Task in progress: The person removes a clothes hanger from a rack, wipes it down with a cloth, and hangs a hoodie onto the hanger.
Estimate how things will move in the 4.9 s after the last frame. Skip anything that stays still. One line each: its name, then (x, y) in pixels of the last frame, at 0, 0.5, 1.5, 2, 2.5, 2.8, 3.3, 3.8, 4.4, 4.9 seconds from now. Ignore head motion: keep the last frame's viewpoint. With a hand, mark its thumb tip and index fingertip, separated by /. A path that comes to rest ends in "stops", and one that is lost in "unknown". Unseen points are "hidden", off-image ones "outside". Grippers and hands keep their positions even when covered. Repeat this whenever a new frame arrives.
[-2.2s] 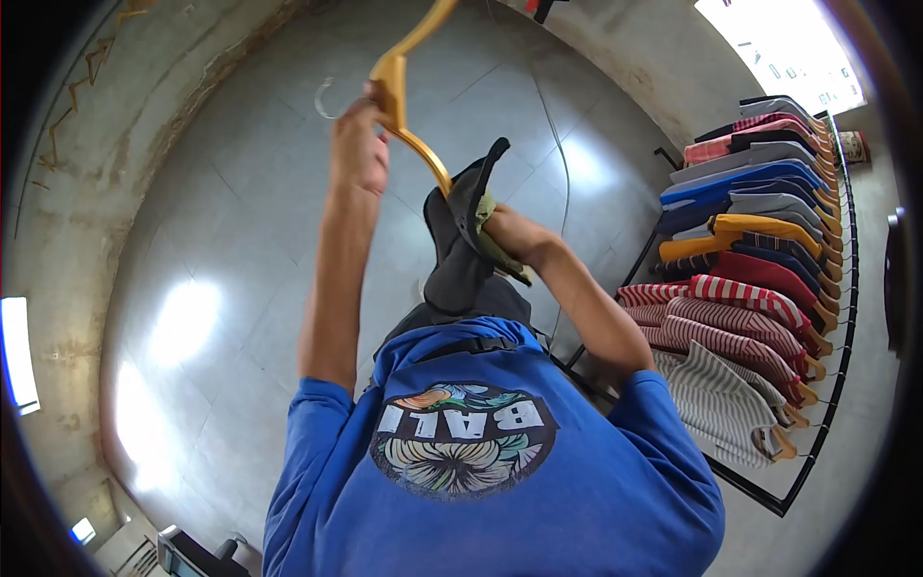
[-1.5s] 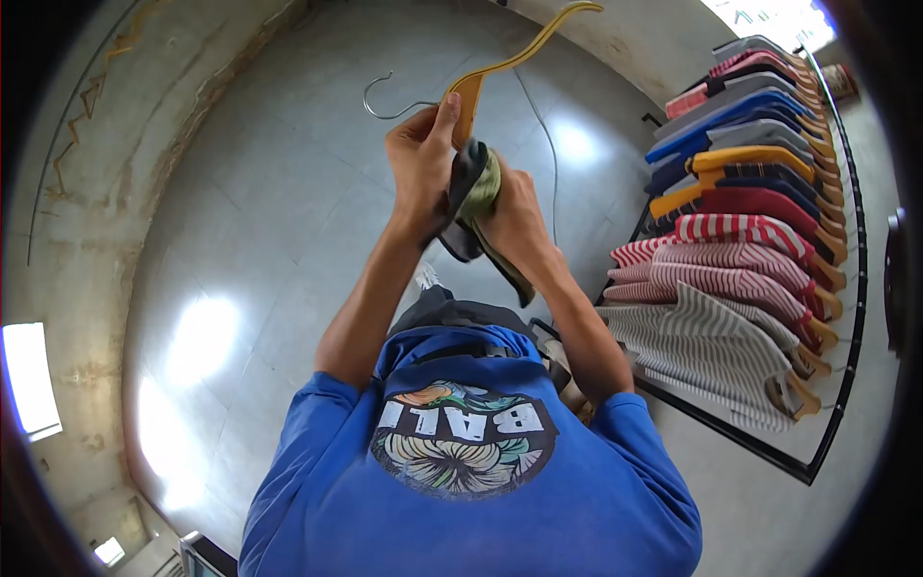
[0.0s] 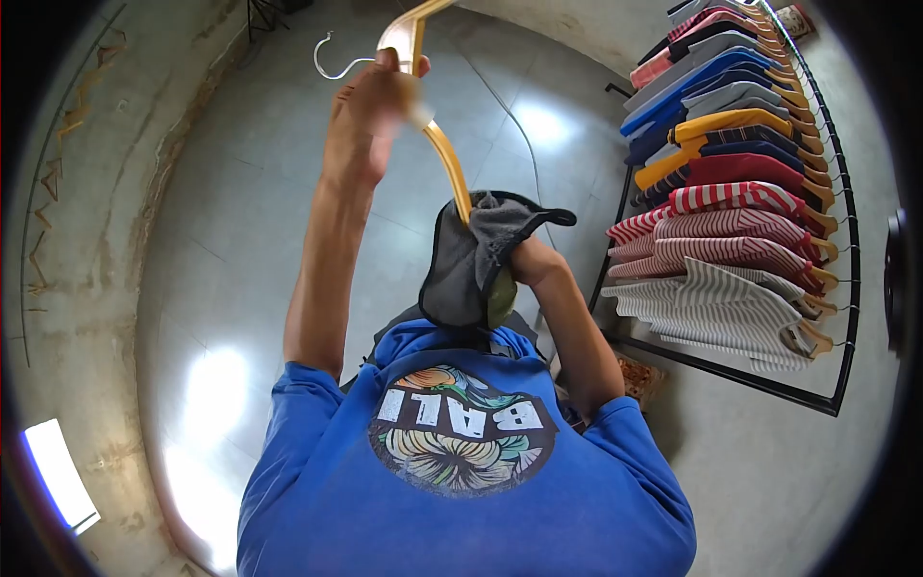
wooden clothes hanger: (404, 46) (427, 59) (391, 41) (383, 52) (371, 86) (377, 93) (398, 92) (390, 93) (419, 106) (423, 69)
green and grey cleaning cloth: (476, 260) (449, 195) (522, 223) (451, 215) (532, 194) (576, 229) (478, 198) (444, 213) (447, 223) (476, 231)
left hand: (372, 54)/(401, 55) (410, 54)/(428, 65) (381, 31)/(397, 39) (379, 47)/(387, 56) (362, 78)/(374, 87) (369, 84)/(381, 93) (388, 84)/(401, 94) (384, 87)/(400, 101) (411, 99)/(419, 122) (402, 63)/(426, 77)
right hand: (477, 213)/(463, 214) (456, 131)/(431, 135) (536, 202)/(518, 192) (478, 220)/(476, 203) (520, 196)/(528, 171) (585, 232)/(568, 208) (475, 244)/(480, 213) (457, 230)/(469, 218) (456, 230)/(464, 224) (498, 230)/(493, 214)

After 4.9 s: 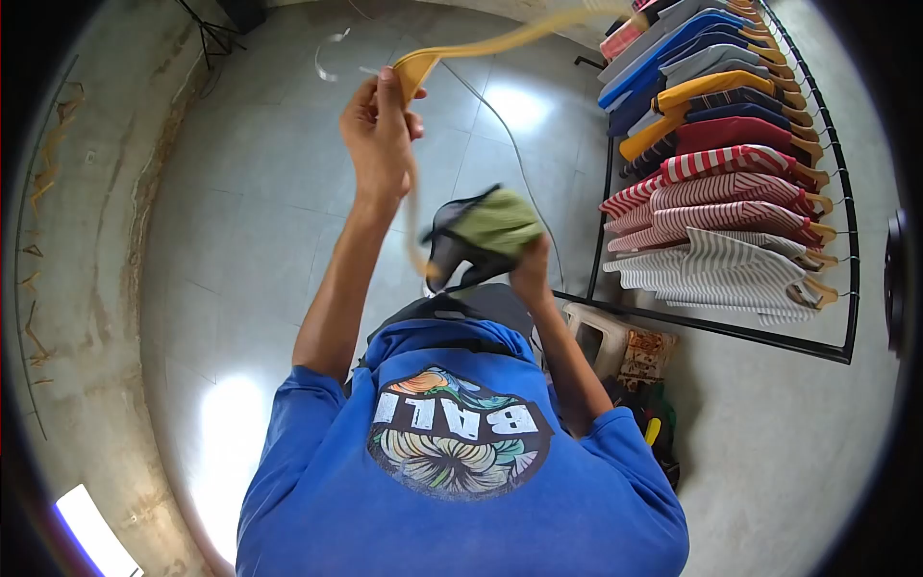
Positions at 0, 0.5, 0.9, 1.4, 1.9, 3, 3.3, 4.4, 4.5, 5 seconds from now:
wooden clothes hanger: (411, 75) (494, 161) (582, 197) (600, 204) (560, 208) (374, 128) (342, 112) (520, 169) (533, 175) (566, 196)
green and grey cleaning cloth: (483, 235) (664, 234) (590, 227) (609, 255) (573, 238) (532, 197) (578, 212) (535, 204) (565, 206) (580, 210)
left hand: (387, 71)/(414, 83) (504, 151)/(490, 156) (582, 201)/(561, 215) (601, 198)/(574, 221) (541, 201)/(524, 213) (345, 126)/(349, 170) (314, 117)/(333, 160) (504, 181)/(492, 183) (515, 195)/(500, 194) (570, 211)/(564, 195)
right hand: (506, 232)/(498, 215) (673, 251)/(656, 209) (596, 244)/(608, 208) (611, 251)/(615, 219) (577, 245)/(574, 206) (548, 184)/(546, 150) (609, 189)/(601, 167) (526, 176)/(505, 177) (572, 180)/(553, 183) (581, 177)/(574, 178)

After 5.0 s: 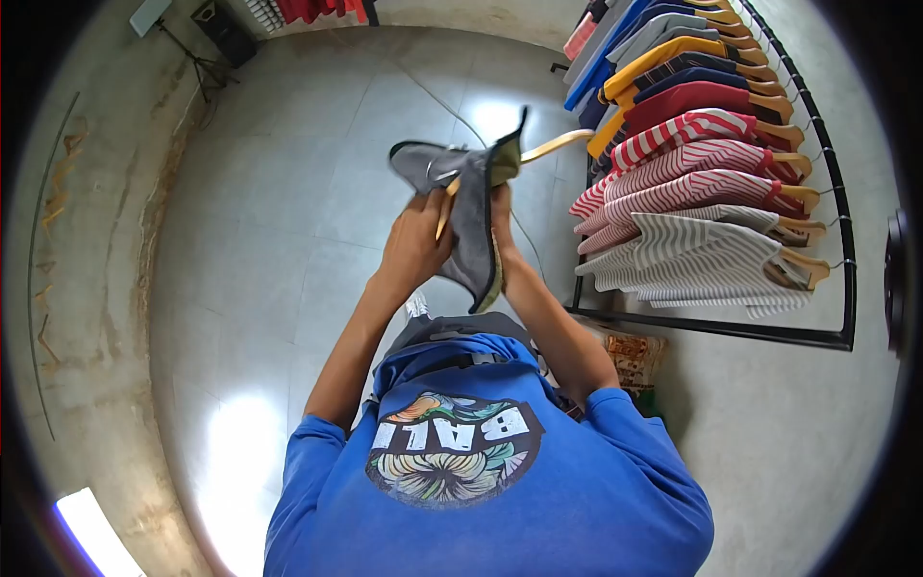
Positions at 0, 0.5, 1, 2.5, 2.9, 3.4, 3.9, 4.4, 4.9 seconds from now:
wooden clothes hanger: (451, 192) (470, 188) (445, 169) (341, 139) (393, 150) (388, 97) (523, 270) (498, 249) (461, 267)
green and grey cleaning cloth: (473, 205) (470, 225) (465, 243) (372, 222) (407, 231) (518, 279) (546, 241) (576, 246) (593, 230)
left hand: (451, 205)/(445, 191) (431, 195)/(416, 190) (434, 189)/(439, 187) (310, 131)/(333, 134) (376, 151)/(404, 161) (367, 95)/(385, 107) (549, 265)/(543, 260) (497, 255)/(485, 261) (454, 269)/(448, 270)
right hand: (468, 172)/(465, 174) (456, 194)/(447, 182) (448, 196)/(427, 187) (357, 181)/(348, 184) (404, 187)/(389, 188) (518, 262)/(505, 247) (550, 242)/(557, 220) (563, 255)/(565, 239) (601, 210)/(592, 199)

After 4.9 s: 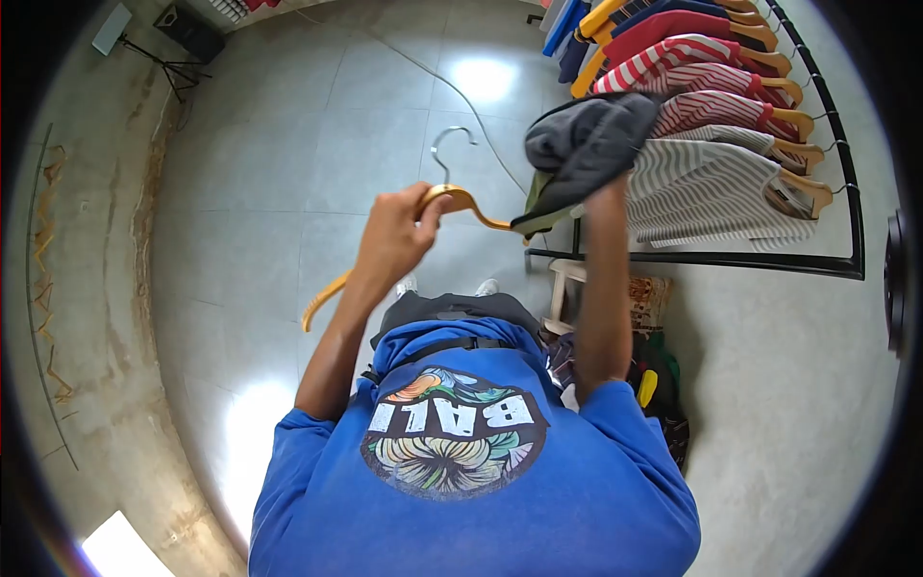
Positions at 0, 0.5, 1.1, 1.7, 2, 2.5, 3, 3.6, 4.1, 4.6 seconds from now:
wooden clothes hanger: (450, 199) (354, 212) (323, 238) (323, 234) (317, 231) (308, 244) (336, 262) (357, 255) (435, 251) (517, 243)
green and grey cleaning cloth: (584, 151) (394, 241) (387, 276) (361, 291) (341, 225) (339, 275) (362, 286) (380, 277) (452, 275) (531, 270)
left hand: (443, 201)/(437, 204) (345, 213)/(348, 222) (320, 232)/(316, 235) (310, 222)/(317, 228) (314, 216)/(318, 222) (301, 234)/(301, 228) (332, 266)/(325, 256) (359, 260)/(350, 254) (435, 257)/(430, 250) (519, 248)/(514, 241)
right hand: (590, 130)/(579, 121) (389, 220)/(388, 209) (367, 240)/(390, 233) (366, 304)/(374, 283) (337, 245)/(353, 243) (352, 224)/(338, 245) (368, 253)/(361, 259) (380, 235)/(367, 261) (457, 232)/(432, 265) (542, 223)/(509, 255)

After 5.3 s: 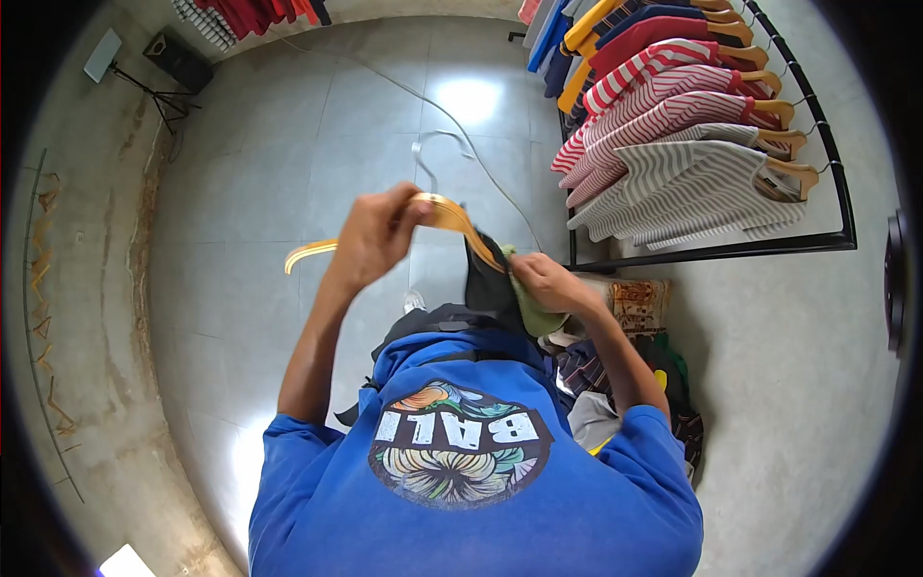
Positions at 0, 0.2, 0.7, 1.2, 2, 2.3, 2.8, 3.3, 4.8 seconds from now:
wooden clothes hanger: (438, 212) (430, 217) (353, 208) (357, 198) (373, 201) (370, 203) (313, 188) (367, 160) (414, 237)
green and grey cleaning cloth: (508, 288) (436, 261) (339, 261) (323, 251) (383, 277) (327, 258) (384, 276) (296, 245) (560, 430)
left hand: (438, 215)/(423, 217) (438, 210)/(429, 210) (345, 201)/(341, 208) (351, 190)/(345, 197) (374, 199)/(366, 200) (360, 196)/(357, 197) (291, 179)/(300, 190) (336, 173)/(352, 179) (402, 237)/(411, 238)
right hand: (505, 249)/(503, 269) (454, 225)/(459, 249) (408, 250)/(424, 261) (409, 226)/(428, 241) (432, 244)/(450, 266) (406, 241)/(420, 247) (457, 239)/(465, 224) (354, 194)/(348, 189) (558, 427)/(548, 409)

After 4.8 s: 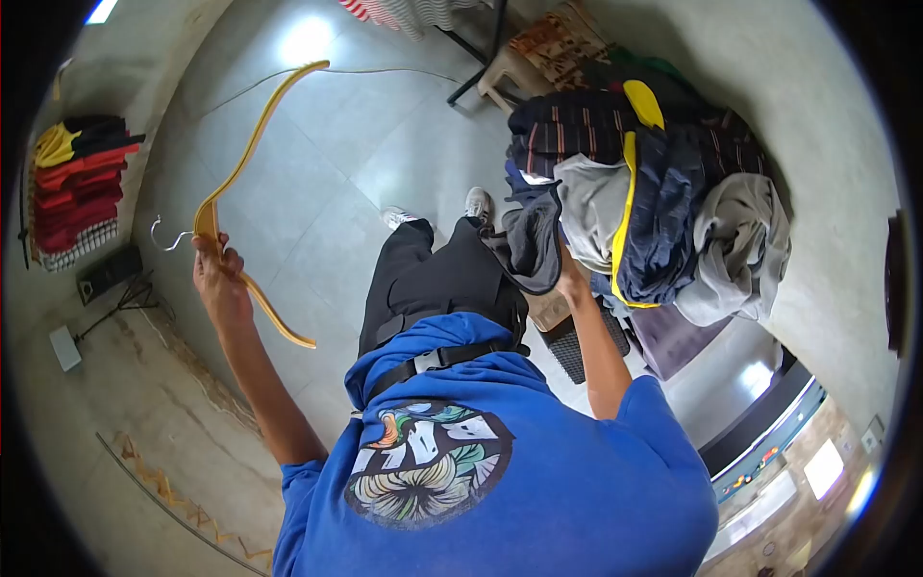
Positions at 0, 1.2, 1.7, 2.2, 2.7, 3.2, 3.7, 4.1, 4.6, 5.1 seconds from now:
wooden clothes hanger: (208, 228) (249, 204) (204, 270) (221, 365) (192, 361) (134, 453) (156, 494) (151, 521) hidden hidden
green and grey cleaning cloth: (531, 242) (562, 296) hidden hidden hidden hidden hidden hidden hidden hidden
light grey hoodie: (737, 250) (749, 258) (883, 363) hidden (201, 253) (174, 397) (179, 407) (170, 337) (181, 252) (167, 359)
left hand: (195, 242)/(212, 228) (234, 214)/(247, 208) (207, 274)/(198, 286) (235, 368)/(231, 360) (226, 371)/(212, 352) (156, 481)/(156, 462) (174, 498)/(160, 499) unknown
right hand: (556, 231)/(536, 218) (787, 298)/(780, 287) unknown

